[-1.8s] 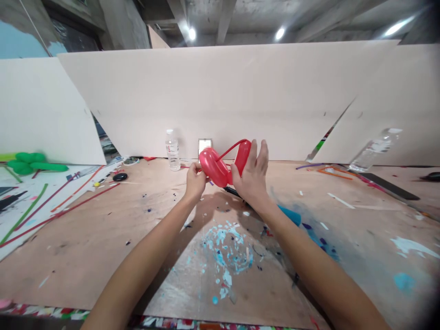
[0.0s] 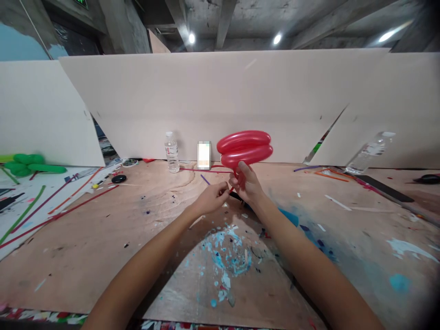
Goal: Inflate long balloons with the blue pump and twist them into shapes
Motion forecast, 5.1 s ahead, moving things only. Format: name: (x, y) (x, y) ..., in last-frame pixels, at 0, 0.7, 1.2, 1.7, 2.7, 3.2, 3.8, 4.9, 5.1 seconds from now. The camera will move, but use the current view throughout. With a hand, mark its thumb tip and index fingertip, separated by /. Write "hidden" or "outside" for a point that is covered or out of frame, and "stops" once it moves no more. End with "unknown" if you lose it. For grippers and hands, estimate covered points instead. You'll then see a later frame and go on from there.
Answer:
inflated red twisting balloon: (245, 149) (219, 163) (220, 167) (215, 182) (212, 185) (214, 173) (214, 178) stops
left hand: (230, 192)/(230, 198) (214, 174)/(211, 155) (208, 172)/(214, 166) (220, 188)/(227, 172) (215, 192)/(218, 185) (212, 182)/(220, 161) (215, 178)/(215, 159) (214, 176)/(213, 161) (216, 181)/(219, 165)
right hand: (240, 161)/(239, 166) (235, 158)/(228, 172) (222, 172)/(224, 174) (222, 179)/(219, 185) (221, 178)/(226, 185) (227, 168)/(228, 176) (229, 167)/(225, 176) (236, 166)/(240, 183) (230, 165)/(238, 178)

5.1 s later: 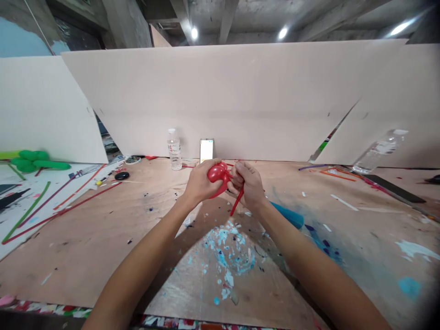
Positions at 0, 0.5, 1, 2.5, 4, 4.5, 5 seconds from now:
inflated red twisting balloon: (218, 175) (216, 172) (217, 182) (217, 188) (223, 170) (216, 168) (214, 168)
left hand: (219, 179)/(223, 163) (215, 173)/(216, 160) (213, 175)/(219, 165) (217, 172)/(217, 162) (219, 171)/(218, 171) (206, 164)/(206, 164) (196, 160)/(206, 161)
right hand: (235, 163)/(243, 176) (219, 176)/(220, 165) (226, 175)/(221, 169) (228, 175)/(221, 171) (239, 161)/(237, 163) (226, 172)/(231, 163) (224, 173)/(229, 164)

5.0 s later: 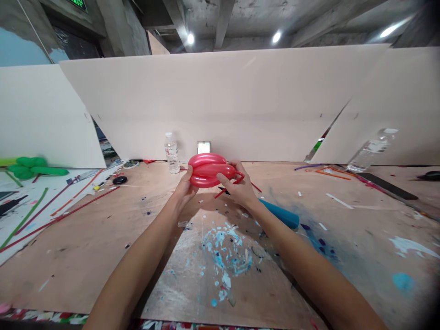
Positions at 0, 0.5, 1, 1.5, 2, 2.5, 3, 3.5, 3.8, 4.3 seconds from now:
inflated red twisting balloon: (210, 171) (209, 171) (202, 174) (206, 167) (203, 162) (211, 150) (186, 157) (184, 154) (187, 156) (213, 171)
left hand: (192, 163)/(202, 163) (190, 159)/(198, 162) (187, 162)/(188, 175) (200, 171)/(194, 158) (200, 166)/(198, 155) (182, 159)/(165, 148) (180, 151)/(182, 147) (188, 156)/(185, 151) (188, 159)/(181, 151) (207, 183)/(209, 175)
right hand: (219, 175)/(224, 166) (217, 177)/(219, 167) (219, 171)/(217, 178) (232, 163)/(224, 173) (218, 174)/(215, 187) (235, 165)/(231, 179) (220, 176)/(221, 193) (216, 185)/(212, 186) (220, 177)/(215, 174) (220, 176)/(220, 166)

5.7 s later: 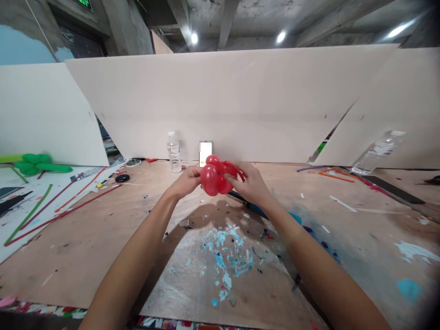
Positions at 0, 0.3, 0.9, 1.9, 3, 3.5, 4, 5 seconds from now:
inflated red twisting balloon: (217, 177) (217, 179) (213, 180) (214, 181) (206, 184) (210, 184) (206, 180) (207, 182)
left hand: (211, 180)/(210, 185) (209, 182)/(214, 186) (210, 181)/(214, 182) (214, 184)/(221, 181) (205, 185)/(208, 186) (205, 185)/(210, 185) (209, 177)/(209, 174) (211, 176)/(212, 175)
right hand: (225, 175)/(221, 165) (224, 178)/(217, 169) (221, 180)/(219, 174) (225, 182)/(217, 177) (237, 168)/(230, 168) (223, 176)/(217, 178) (222, 177)/(222, 179) (214, 186)/(214, 169)

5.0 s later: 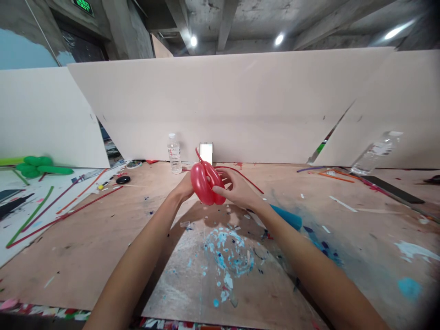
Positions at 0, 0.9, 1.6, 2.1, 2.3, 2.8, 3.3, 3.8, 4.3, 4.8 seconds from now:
inflated red twisting balloon: (208, 183) (201, 162) (222, 178) (233, 163) (214, 158) (243, 127) (278, 179) stops
uninflated long red balloon: (243, 175) (243, 175) (243, 175) (243, 175) (243, 175) (243, 175) (243, 175) (233, 166) (217, 199) (171, 267)
blue hand pump with black nozzle: (282, 214) (282, 214) (282, 214) (282, 214) (282, 214) (282, 214) (282, 214) (282, 214) (282, 214) (267, 206)
left hand: (211, 178)/(212, 176) (210, 168)/(214, 166) (228, 202)/(229, 192) (222, 194)/(222, 192) (213, 182)/(212, 183) (216, 177)/(211, 167) (192, 197)/(194, 194) (191, 197)/(194, 195) (220, 216)/(221, 190) (200, 205)/(203, 211)
right hand: (215, 187)/(215, 170) (226, 176)/(225, 169) (224, 173)/(222, 175) (232, 165)/(226, 163) (216, 185)/(212, 171) (250, 164)/(252, 159) (310, 173)/(315, 170) (259, 188)/(262, 190) (216, 212)/(211, 214) (245, 206)/(246, 190)

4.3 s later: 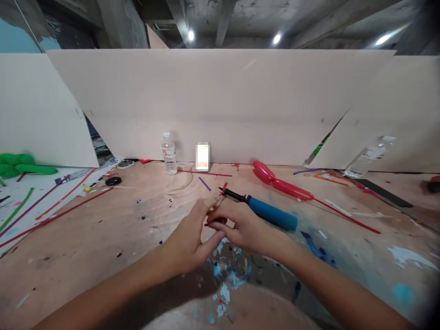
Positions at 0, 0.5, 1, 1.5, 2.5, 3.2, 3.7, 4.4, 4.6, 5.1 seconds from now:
uninflated long red balloon: (215, 209) (164, 278) (172, 274) (178, 250) (187, 214) (186, 215) (186, 216) (187, 219) (187, 220) (189, 214)
blue hand pump with black nozzle: (265, 211) (265, 209) (261, 227) (262, 227) (257, 230) (255, 231) stops
left hand: (218, 226)/(220, 197) (196, 211)/(199, 217) (181, 204)/(179, 193) unknown
right hand: (214, 221)/(208, 223) (243, 210)/(244, 193) (243, 229)/(239, 212) (241, 228)/(238, 211) (238, 234)/(234, 215) (239, 237)/(232, 218) (239, 239)/(231, 219) (238, 240)/(230, 222) (238, 240)/(231, 222) (237, 244)/(230, 222)

